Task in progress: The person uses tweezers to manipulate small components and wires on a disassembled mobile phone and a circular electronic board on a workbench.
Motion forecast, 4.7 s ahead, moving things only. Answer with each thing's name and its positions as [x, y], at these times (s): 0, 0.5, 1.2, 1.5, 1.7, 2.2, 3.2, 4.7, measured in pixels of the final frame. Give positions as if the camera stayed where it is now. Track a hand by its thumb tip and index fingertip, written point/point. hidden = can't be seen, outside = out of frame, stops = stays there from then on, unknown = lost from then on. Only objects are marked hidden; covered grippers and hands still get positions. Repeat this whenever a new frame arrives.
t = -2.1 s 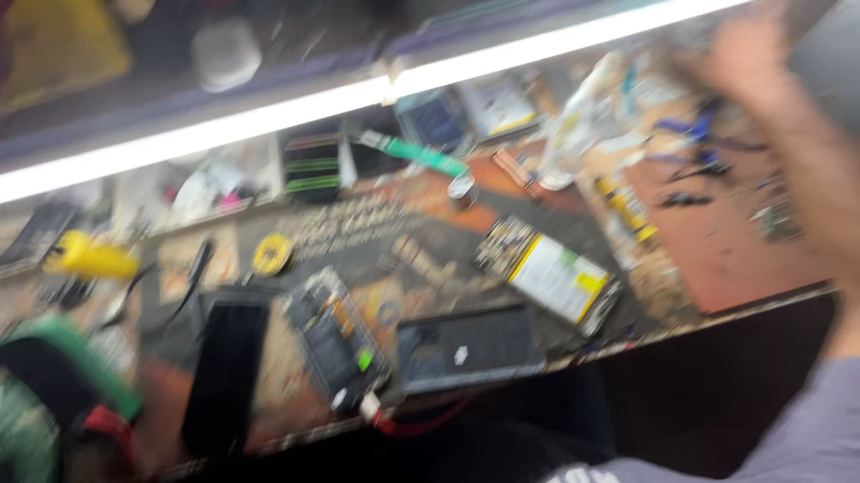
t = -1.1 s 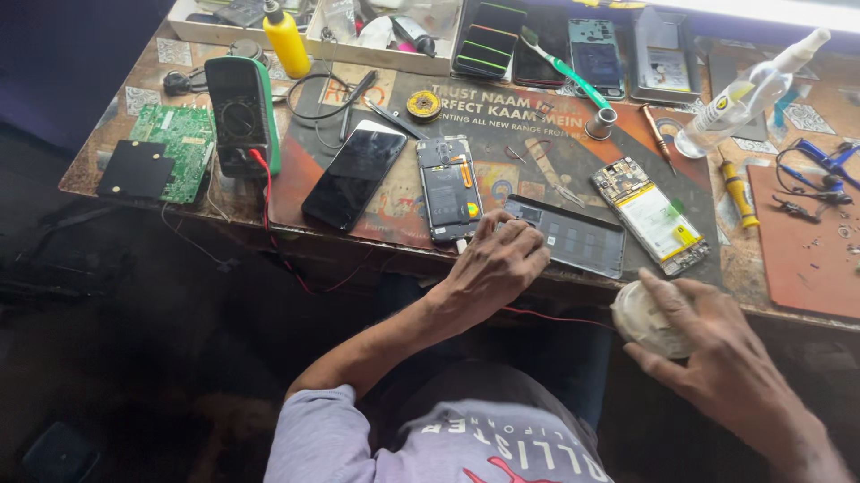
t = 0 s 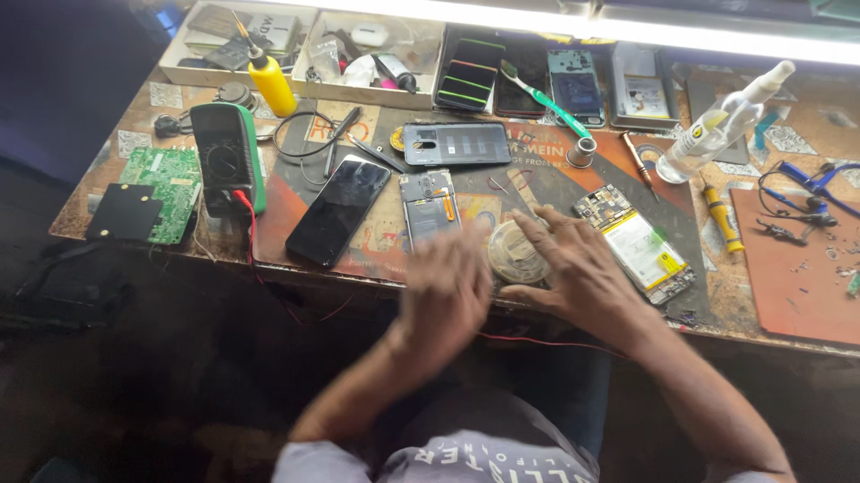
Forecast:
round plastic tub of small parts: [519, 255] [519, 269] [521, 260] [522, 261] [522, 259] [524, 256] [525, 250] [536, 250]
round clear lid with label: [520, 247] [524, 260] [555, 194] stops
beige perforated plate: hidden hidden [520, 245] [520, 245] [522, 242] [553, 210] stops
left hand: [478, 258]/[477, 221] [514, 305]/[476, 259] [547, 291]/[485, 240] [546, 293]/[488, 246] [545, 291]/[490, 243] [549, 286]/[504, 246] [546, 279]/[498, 246] [543, 279]/[528, 244]
right hand: [509, 296]/[516, 216] [530, 301]/[527, 226] [559, 196]/[563, 175] [540, 234]/[538, 210] [529, 254]/[525, 222] [562, 207]/[560, 188] [539, 290]/[524, 251] [557, 260]/[550, 245]

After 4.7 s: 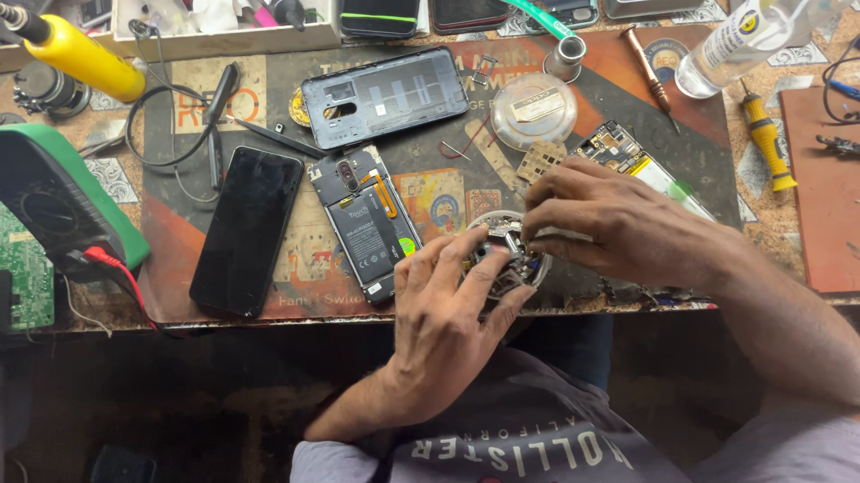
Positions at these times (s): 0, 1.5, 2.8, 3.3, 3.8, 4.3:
left hand: [522, 291]/[497, 248] [500, 267]/[473, 242] [515, 271]/[477, 245] [511, 267]/[480, 247] stops
right hand: [539, 255]/[528, 232] [519, 257]/[503, 238] [563, 291]/[506, 243] [572, 266]/[530, 236] [564, 278]/[517, 234] [565, 276]/[527, 243]

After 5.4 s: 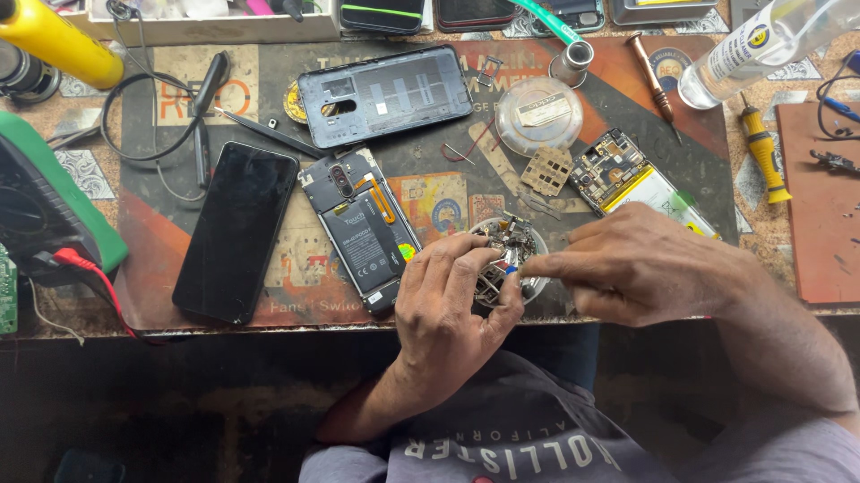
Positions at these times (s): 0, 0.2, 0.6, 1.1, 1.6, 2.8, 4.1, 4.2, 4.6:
right hand: [576, 295]/[523, 262] [580, 289]/[538, 256] [567, 288]/[537, 261] [565, 285]/[538, 248] [577, 277]/[555, 253] [575, 285]/[530, 250] stops

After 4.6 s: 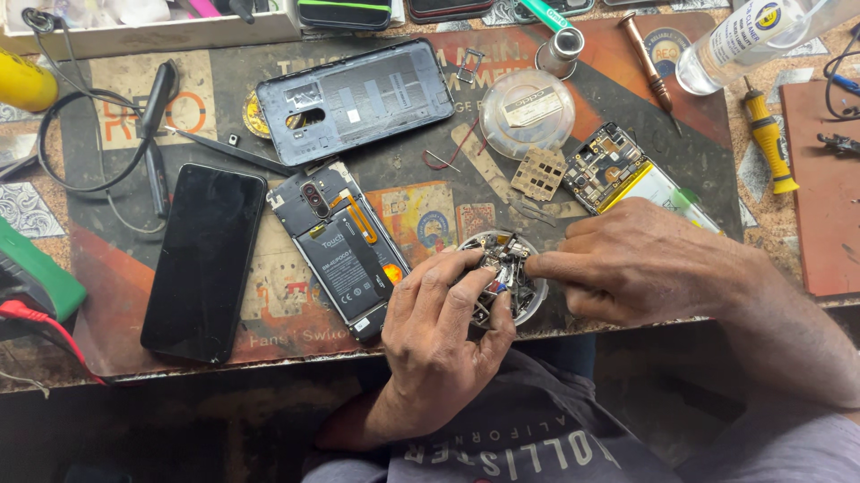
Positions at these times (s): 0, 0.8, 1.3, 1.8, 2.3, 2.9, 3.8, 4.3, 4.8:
left hand: [504, 292]/[487, 265] [508, 304]/[524, 291] [508, 303]/[513, 286] [494, 292]/[490, 262] [490, 294]/[489, 265] [490, 297]/[488, 268] [491, 296]/[483, 263] [489, 293]/[480, 259] [489, 295]/[483, 267]
right hand: [576, 299]/[526, 265] [575, 296]/[523, 260] [574, 299]/[519, 268] [578, 281]/[546, 247] [559, 298]/[531, 257] [556, 293]/[537, 260] [544, 280]/[528, 244] [531, 270]/[536, 255] [549, 260]/[536, 244]

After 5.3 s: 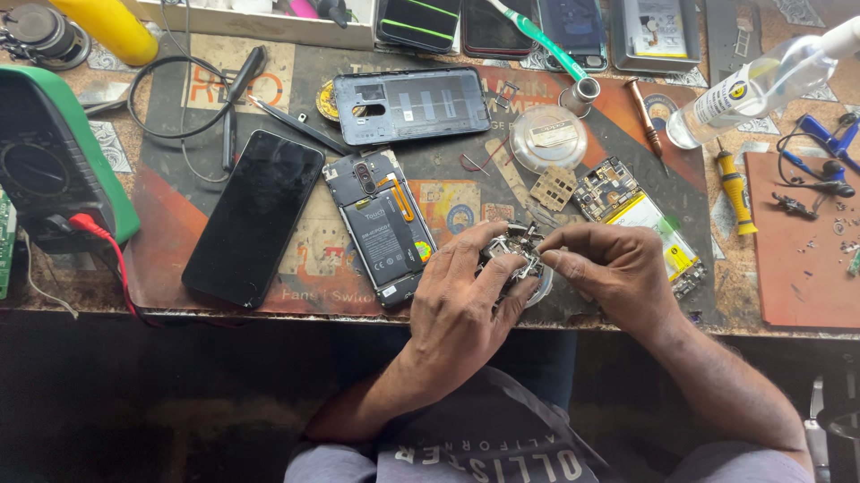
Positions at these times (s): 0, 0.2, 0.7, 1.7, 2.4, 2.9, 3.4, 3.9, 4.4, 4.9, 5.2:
left hand: [534, 284]/[519, 255] [527, 278]/[519, 256] [526, 279]/[518, 263] [526, 277]/[520, 257] [522, 279]/[519, 255] [521, 278]/[519, 256] [520, 282]/[523, 255] [517, 285]/[521, 252] [506, 286]/[516, 249] stops
right hand: [554, 258]/[545, 248] [553, 263]/[544, 252] [566, 264]/[556, 249] [563, 269]/[560, 259] [578, 290]/[571, 266] [567, 314]/[552, 286] [569, 285]/[562, 259] [563, 294]/[542, 265] [570, 320]/[555, 291] [577, 309]/[549, 282] [581, 305]/[550, 273]

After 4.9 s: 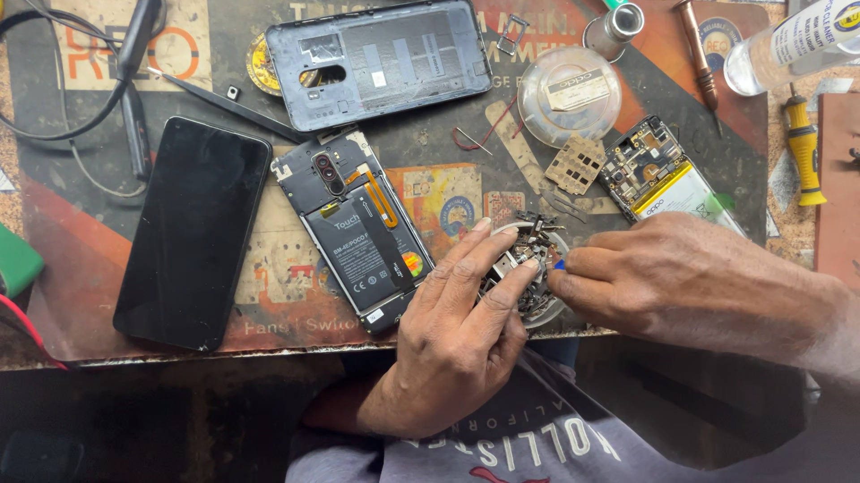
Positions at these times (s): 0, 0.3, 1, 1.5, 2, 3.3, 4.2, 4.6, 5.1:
right hand: [598, 315]/[565, 279] [604, 308]/[567, 266] [606, 311]/[569, 267] [603, 294]/[563, 250] [605, 323]/[564, 275] [609, 309]/[586, 269] [595, 333]/[573, 297] [601, 314]/[569, 275] [594, 305]/[573, 264]

